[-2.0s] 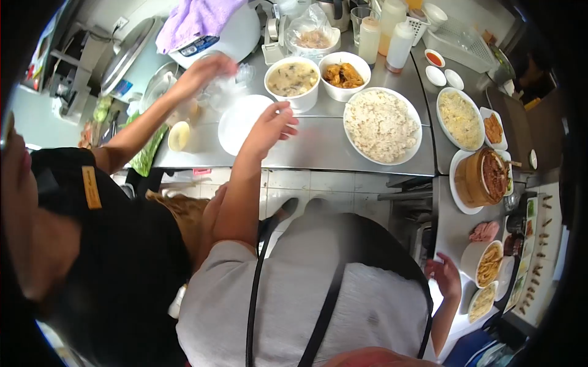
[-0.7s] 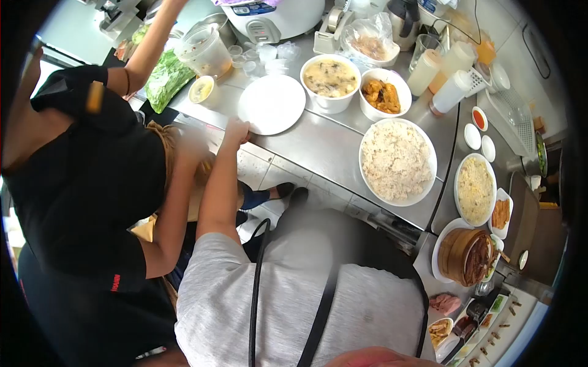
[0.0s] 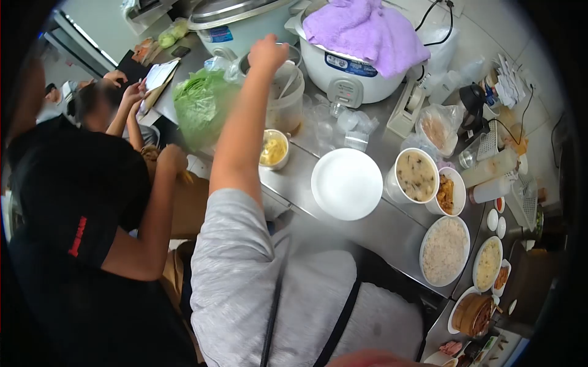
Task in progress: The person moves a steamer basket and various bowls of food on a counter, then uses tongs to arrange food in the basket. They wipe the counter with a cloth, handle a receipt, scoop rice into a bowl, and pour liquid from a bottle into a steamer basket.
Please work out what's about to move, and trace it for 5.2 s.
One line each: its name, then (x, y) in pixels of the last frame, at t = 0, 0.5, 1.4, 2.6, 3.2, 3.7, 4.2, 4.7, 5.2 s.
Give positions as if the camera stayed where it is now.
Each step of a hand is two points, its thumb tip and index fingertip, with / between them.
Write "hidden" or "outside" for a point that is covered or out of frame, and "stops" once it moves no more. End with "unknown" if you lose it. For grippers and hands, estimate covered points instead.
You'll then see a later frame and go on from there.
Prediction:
white rice paddle: hidden hidden (479, 231) (463, 266) (476, 260) (469, 252) (467, 245) (470, 252) (465, 241)
large white bowl of rice: (445, 250) (445, 250) (445, 250) (446, 253) (449, 252) (449, 252) (451, 253) (454, 255) (456, 257)
left hand: (283, 47)/(272, 40) (282, 54)/(281, 53) (454, 256)/(459, 244) (428, 270)/(430, 269) (435, 240)/(432, 232) (432, 254)/(432, 249) (434, 255)/(434, 248) (438, 254)/(439, 250) (441, 247)/(441, 244)
right hand: (394, 286)/(396, 282) (381, 296)/(384, 292) (460, 263)/(466, 244) (457, 295)/(465, 279) (472, 284)/(478, 271) (467, 276)/(473, 260) (470, 272)/(471, 256) (475, 271)/(475, 258) (471, 256)/(470, 248)

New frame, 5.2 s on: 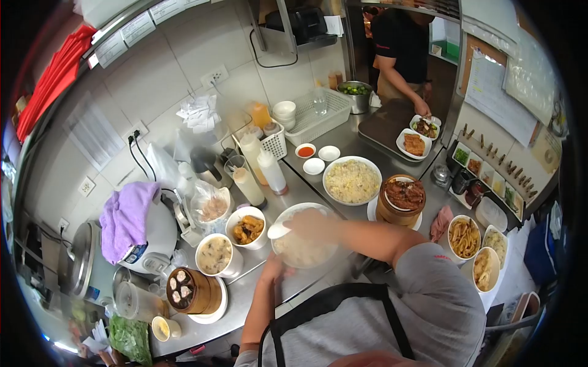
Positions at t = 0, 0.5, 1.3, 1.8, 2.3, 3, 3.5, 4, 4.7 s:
white rice paddle: (281, 229) (290, 219) (286, 232) (272, 236) (257, 241) stops
translucent squeeze bottle with white cap: (272, 172) (272, 172) (272, 172) (267, 173) (254, 160) (166, 255) (176, 238) (184, 249) (236, 191)
bamboo steamer basket of dark-wrapped dumplings: (186, 290) (186, 290) (186, 290) (186, 290) (186, 290) (185, 289) (186, 286) (148, 304) (184, 288)
left hand: (283, 253)/(286, 249) (279, 247)/(283, 246) (198, 304)/(199, 301) (162, 306)/(162, 302) (164, 302)/(168, 302) (165, 302)/(169, 301) (167, 302)/(166, 298) (138, 323)/(138, 317) (166, 304)/(167, 299)
right hand: (297, 226)/(292, 224) (306, 220)/(301, 218) (326, 225)/(308, 214) (251, 176)/(271, 156) (241, 170)/(250, 147) (165, 271)/(157, 273) (177, 245)/(159, 243) (181, 263)/(175, 265) (229, 200)/(229, 171)

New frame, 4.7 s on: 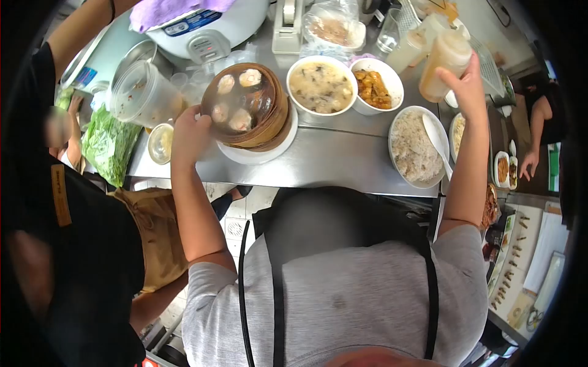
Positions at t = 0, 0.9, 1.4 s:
translucent squeeze bottle with white cap: (445, 66) (427, 67) (427, 67)
left hand: (205, 118)/(204, 109) (217, 133)/(213, 129) (224, 130)/(218, 134)
right hand: (438, 68)/(456, 45) (367, 109)/(355, 113) (285, 114)/(288, 106)

